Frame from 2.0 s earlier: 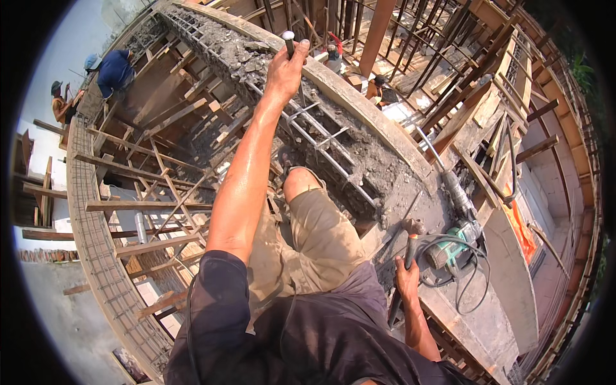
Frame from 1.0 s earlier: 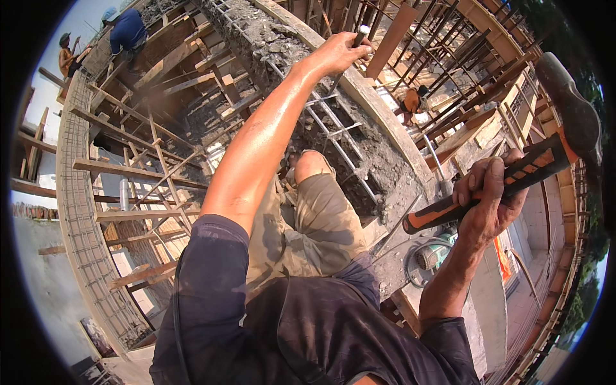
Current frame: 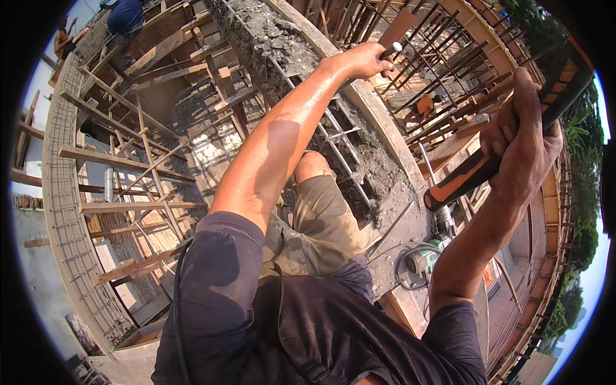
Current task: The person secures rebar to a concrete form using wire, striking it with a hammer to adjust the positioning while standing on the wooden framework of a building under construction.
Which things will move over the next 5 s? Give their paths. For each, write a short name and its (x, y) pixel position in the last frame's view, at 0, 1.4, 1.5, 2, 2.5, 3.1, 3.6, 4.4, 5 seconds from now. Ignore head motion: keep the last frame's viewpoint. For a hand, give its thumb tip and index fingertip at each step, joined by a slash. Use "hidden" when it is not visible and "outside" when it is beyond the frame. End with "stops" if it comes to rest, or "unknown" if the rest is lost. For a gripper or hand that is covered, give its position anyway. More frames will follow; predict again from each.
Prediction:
long steel chisel: (368, 70) (363, 72) (363, 72) (360, 73) (359, 74) (354, 74) (349, 66) (296, 72) (394, 125)
hammer with orange and black handle: (515, 140) (542, 104) (423, 120) (501, 99) (558, 100) (537, 137) (419, 181) (384, 264) (377, 260)
left hand: (392, 66)/(387, 69) (391, 69)/(382, 70) (392, 71)/(387, 70) (389, 69)/(383, 71) (386, 69)/(381, 72) (379, 67)/(375, 72) (371, 55)/(364, 64) (297, 35)/(296, 48) (433, 128)/(414, 137)

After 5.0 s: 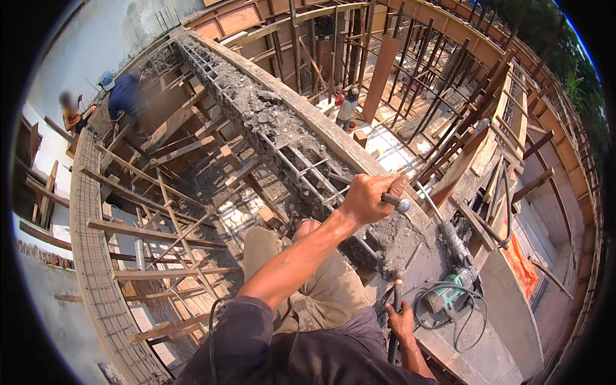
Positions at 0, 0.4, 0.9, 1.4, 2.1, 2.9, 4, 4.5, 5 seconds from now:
long steel chisel: (364, 189) (366, 207) (364, 210) (363, 206) (370, 207) (365, 197) (365, 196) (344, 203) (346, 157)
hammer with orange and black handle: (397, 308) (401, 312) (410, 308) (410, 280) (471, 294) (467, 300) (487, 295) (429, 297) (420, 303)
left hand: (403, 180)/(390, 193) (400, 208)/(387, 213) (396, 211)/(382, 217) (402, 209)/(390, 217) (401, 207)/(392, 213) (398, 194)/(388, 200) (398, 188)/(388, 199) (353, 172)/(348, 190) (366, 117)/(365, 145)
right hand: (389, 306)/(395, 309) (394, 302)/(398, 310) (403, 299)/(404, 314) (396, 276)/(399, 288) (454, 283)/(452, 303) (463, 266)/(456, 291) (496, 261)/(481, 288) (415, 292)/(417, 304) (407, 295)/(414, 307)

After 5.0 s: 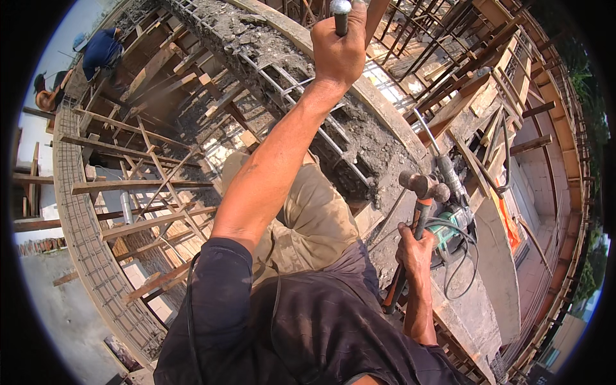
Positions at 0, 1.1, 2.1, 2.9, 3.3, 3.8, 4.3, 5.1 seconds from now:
long steel chisel: (340, 53) (403, 102) (393, 100) (376, 130) (373, 141) (316, 65) (326, 67) (353, 73)
hammer with orange and black handle: (416, 236) (471, 212) (453, 204) (436, 228) (424, 254) (396, 255) (393, 256) (405, 247)
left hand: (365, 9)/(362, 43) (448, 97)/(429, 113) (438, 95)/(423, 110) (414, 145)/(401, 151) (406, 158)/(389, 162) (332, 17)/(327, 57) (331, 27)/(334, 50) (402, 31)/(390, 59)
right hand: (402, 225)/(409, 240) (462, 200)/(466, 218) (441, 191)/(446, 210) (419, 218)/(426, 234) (414, 242)/(419, 253) (386, 242)/(389, 255) (383, 241)/(386, 253) (401, 230)/(402, 240)

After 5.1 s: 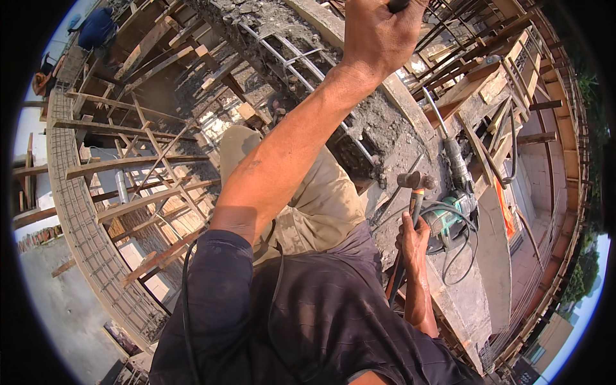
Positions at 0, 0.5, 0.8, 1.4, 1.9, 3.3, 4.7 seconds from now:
long steel chisel: (373, 43) (399, 90) (404, 99) (379, 71) (432, 89) (344, 47) (349, 50)
hammer with orange and black handle: (409, 231) (431, 227) (511, 216) (506, 217) (459, 213) (486, 160) (428, 147)
left hand: (433, 5)/(415, 34) (454, 86)/(435, 97) (451, 107)/(436, 114) (420, 53)/(407, 68) (502, 101)/(477, 104) (383, 26)/(379, 36) (391, 40)/(390, 29)
right hand: (406, 212)/(406, 223) (432, 206)/(430, 222) (533, 183)/(515, 205) (513, 189)/(506, 206) (458, 195)/(456, 215) (491, 121)/(481, 152) (413, 120)/(429, 138)

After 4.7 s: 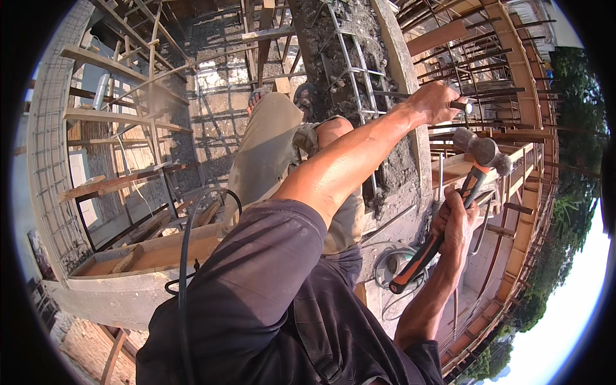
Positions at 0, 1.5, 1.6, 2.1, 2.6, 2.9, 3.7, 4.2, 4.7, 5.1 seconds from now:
hammer with orange and black handle: (454, 210) (558, 272) (540, 248) (567, 292) (527, 262) (458, 204) (445, 215) (442, 203) (421, 240) (397, 257)
left hand: (459, 114)/(460, 104) (457, 121)/(448, 118) (452, 124)/(449, 117) (448, 124)/(443, 117) (441, 126)/(441, 117) (443, 126)/(441, 117) (443, 126)/(437, 118) (443, 129)/(434, 121) (451, 119)/(448, 114) (450, 113)/(449, 108)

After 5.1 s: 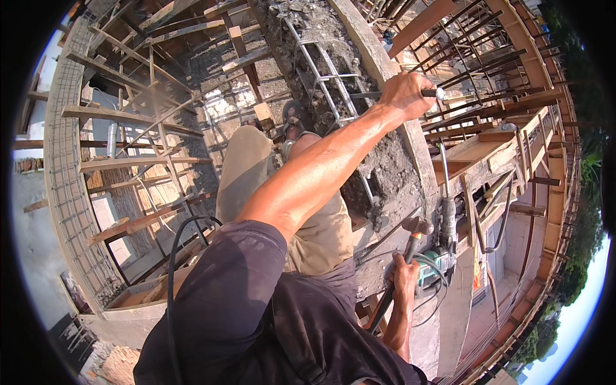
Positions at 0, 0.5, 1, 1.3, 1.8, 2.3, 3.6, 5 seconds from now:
long steel chisel: (395, 93) (401, 79) (380, 53) (375, 63) (217, 52) (259, 98) (260, 107) (330, 130)
hammer with orange and black handle: (402, 268) (383, 274) (374, 273) (376, 268) (378, 260) (387, 250) hidden (390, 282)
left hand: (430, 100)/(428, 94) (442, 77)/(424, 82) (399, 12)/(388, 42) (390, 17)/(386, 37) (127, 5)/(159, 39) (241, 61)/(253, 84) (250, 77)/(270, 98) (368, 121)/(358, 137)
right hand: (396, 252)/(400, 262) (376, 260)/(376, 270) (373, 256)/(372, 265) (373, 252)/(371, 260) (374, 247)/(371, 257) (376, 246)/(377, 251) (388, 247)/(391, 253) (376, 255)/(367, 264)

